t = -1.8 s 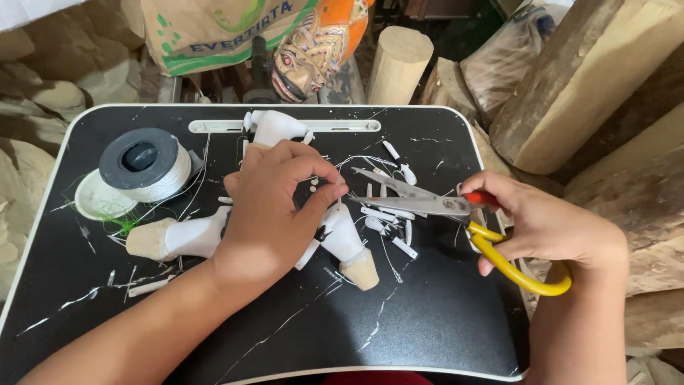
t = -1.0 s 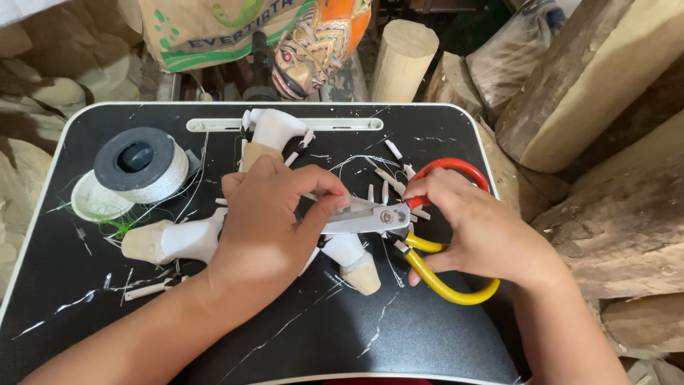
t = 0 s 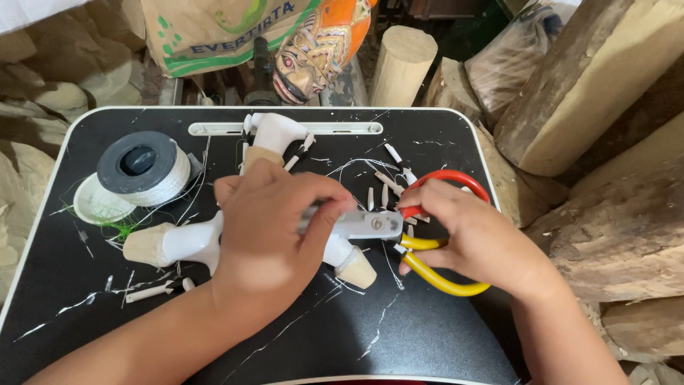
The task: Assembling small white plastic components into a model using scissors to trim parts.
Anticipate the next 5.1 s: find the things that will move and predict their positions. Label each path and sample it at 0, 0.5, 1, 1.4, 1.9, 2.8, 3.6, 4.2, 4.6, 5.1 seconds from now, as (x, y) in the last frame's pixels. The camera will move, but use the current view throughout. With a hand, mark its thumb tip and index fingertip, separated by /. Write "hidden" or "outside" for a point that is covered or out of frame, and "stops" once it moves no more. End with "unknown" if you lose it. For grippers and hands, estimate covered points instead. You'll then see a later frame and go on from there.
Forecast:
scissors with red and yellow handles: (381, 225) (468, 176) (447, 191) (440, 193) stops
white puppet torso with wooden base: (341, 252) (341, 252) (338, 250) (352, 254) (362, 216) (345, 236) (354, 238) (359, 250) (349, 246) (356, 243)
left hand: (342, 199)/(347, 211) (320, 238)/(379, 179) (289, 240)/(326, 208) (375, 245)/(363, 222) (343, 231)/(333, 185) (330, 256)/(309, 211) (349, 261)/(333, 220) (355, 282)/(362, 253) (353, 273)/(359, 239) (356, 265)/(372, 272)
right hand: (399, 272)/(398, 214) (451, 189)/(475, 183) (451, 228)/(469, 205) (343, 291)/(357, 206) (352, 241)/(380, 190) (395, 215)/(390, 208) (399, 245)/(382, 244) (362, 298)/(363, 287) (381, 258)/(358, 245) (376, 247)/(381, 240)

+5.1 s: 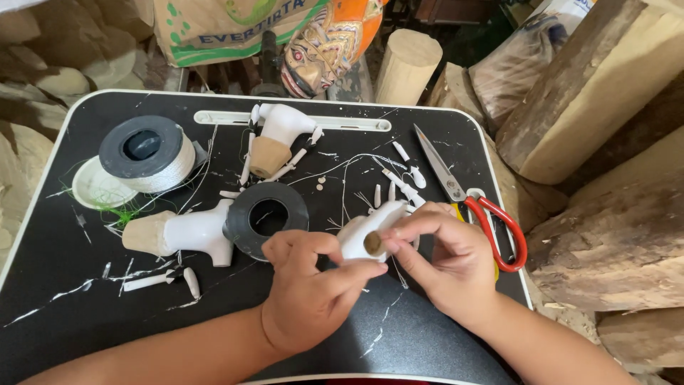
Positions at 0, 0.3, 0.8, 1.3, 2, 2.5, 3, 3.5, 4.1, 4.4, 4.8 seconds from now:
white puppet torso with wooden base: (370, 237) (376, 241) (375, 250) (360, 230) (381, 249) (382, 258) (380, 262) (382, 262) (385, 266) stops
left hand: (364, 262)/(381, 270) (362, 247)/(382, 264) (376, 265)/(344, 296) (370, 263)/(367, 276) (372, 260)/(383, 246) (380, 279)/(381, 285) (375, 275)/(378, 279) (383, 279)/(383, 280) (376, 279)/(374, 271) (375, 283)/(380, 282) (374, 282)/(386, 270)
right hand: (387, 244)/(393, 237) (396, 240)/(396, 239) (395, 302)/(376, 299) (378, 268)/(380, 272) (395, 261)/(393, 259) (407, 273)/(401, 270) (400, 265)/(389, 260) (387, 268)/(381, 266) (383, 263)/(380, 257) (384, 259)/(383, 258) (390, 242)/(390, 237)

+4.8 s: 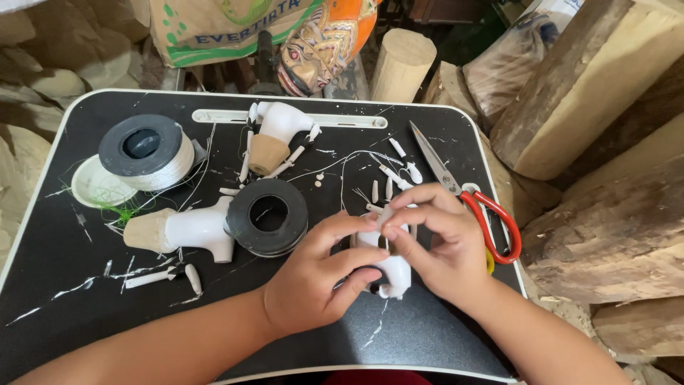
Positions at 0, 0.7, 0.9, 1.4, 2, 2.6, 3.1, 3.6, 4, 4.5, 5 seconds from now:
white puppet torso with wooden base: (385, 260) (387, 223) (390, 229) (380, 243) (377, 249) (380, 266) (382, 262) (367, 235) (361, 226) (368, 225) (367, 229)
left hand: (373, 271)/(384, 259) (360, 250)/(352, 208) (358, 250)/(352, 205) (345, 263)/(359, 214) (377, 271)/(377, 237) (400, 312)/(385, 291) (389, 287)/(379, 271) (365, 263)/(363, 229) (346, 251)/(329, 202) (355, 249)/(360, 220) (357, 250)/(392, 265)
right hand: (388, 232)/(387, 227) (413, 188)/(414, 193) (415, 184)/(414, 193) (405, 199)/(407, 206) (401, 230)/(403, 233) (397, 248)/(394, 245) (449, 246)/(406, 244) (385, 231)/(377, 197) (423, 200)/(417, 193) (383, 237)/(377, 235) (391, 258)/(377, 251)

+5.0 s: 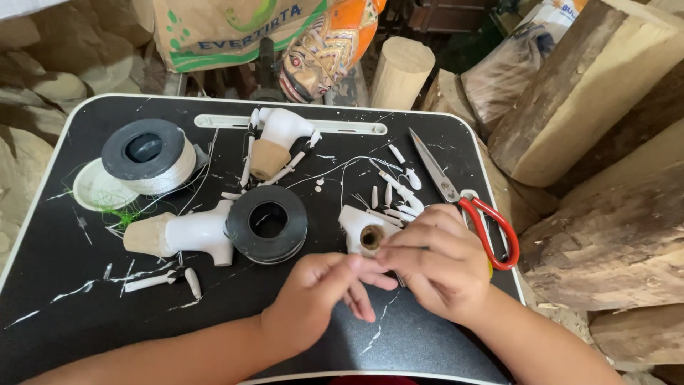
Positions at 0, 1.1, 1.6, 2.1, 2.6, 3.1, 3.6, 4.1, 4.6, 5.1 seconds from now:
white puppet torso with wooden base: (368, 235) (375, 240) (367, 249) (369, 239) (355, 243) (377, 210) (362, 230) (357, 209) (367, 250) (375, 279)
left hand: (357, 257)/(392, 271) (364, 268)/(373, 274) (351, 265)/(353, 271) (366, 266)/(367, 260) (364, 275)/(370, 282) (365, 290)/(347, 240) (363, 266)/(328, 198) (355, 252)/(327, 195) (380, 276)/(375, 234) (396, 313)/(385, 251)
right hand: (392, 265)/(378, 258) (383, 287)/(386, 213) (367, 277)/(360, 230) (376, 269)/(380, 240) (369, 270)/(368, 256) (386, 234)/(395, 204) (380, 253)/(382, 209) (389, 215)/(373, 186) (421, 181)/(416, 156) (387, 212)/(381, 194)

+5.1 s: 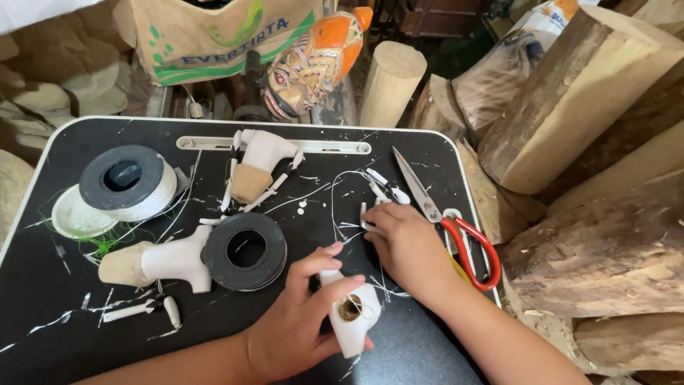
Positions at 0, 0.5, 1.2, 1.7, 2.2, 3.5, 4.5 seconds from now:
white puppet torso with wooden base: (352, 310) (279, 282) (290, 290) (303, 310) (311, 308) (332, 275) (322, 267)
small white jointed puppet arm: hidden hidden hidden hidden (377, 214) (375, 236) (371, 274)
left hand: (372, 344)/(361, 283) (259, 263)/(308, 236) (276, 292)/(322, 247) (306, 339)/(321, 268) (318, 333)/(322, 272) (361, 303)/(322, 261) (358, 296)/(313, 247)
right hand: (368, 236)/(362, 218) (386, 203)/(390, 175) (386, 203)/(384, 180) (378, 224)/(375, 213) (386, 228)/(377, 220) (375, 253)/(380, 233) (366, 298)/(373, 270)

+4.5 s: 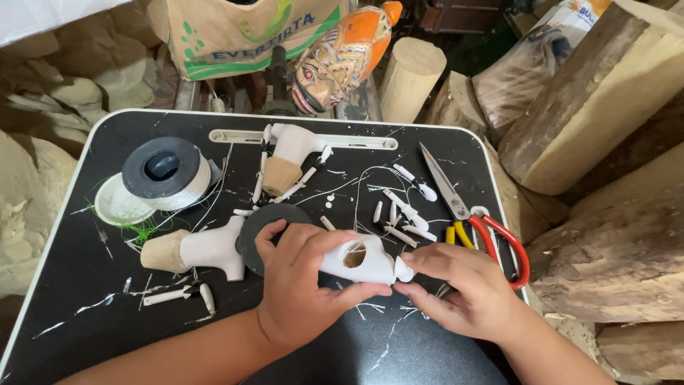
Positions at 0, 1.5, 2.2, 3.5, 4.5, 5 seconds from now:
scissors with red and yellow handles: (458, 209) (458, 209) (458, 209) (478, 213) (444, 266) (433, 261)
white puppet torso with wooden base: (358, 260) (371, 286) (377, 282) (359, 271) (351, 283) (360, 283)
small white jointed puppet arm: (406, 268) (425, 269) (400, 240) (386, 293) (389, 295) (399, 292)
left hand: (393, 290)/(349, 239) (379, 272)/(367, 284) (374, 279)/(388, 281) (362, 251)/(366, 258) (368, 252)/(372, 256) (386, 262)/(387, 262)
right hand: (400, 291)/(409, 264) (396, 295)/(391, 265) (415, 257)/(390, 238) (480, 279)/(484, 215) (467, 319)/(465, 248) (454, 314)/(450, 243)

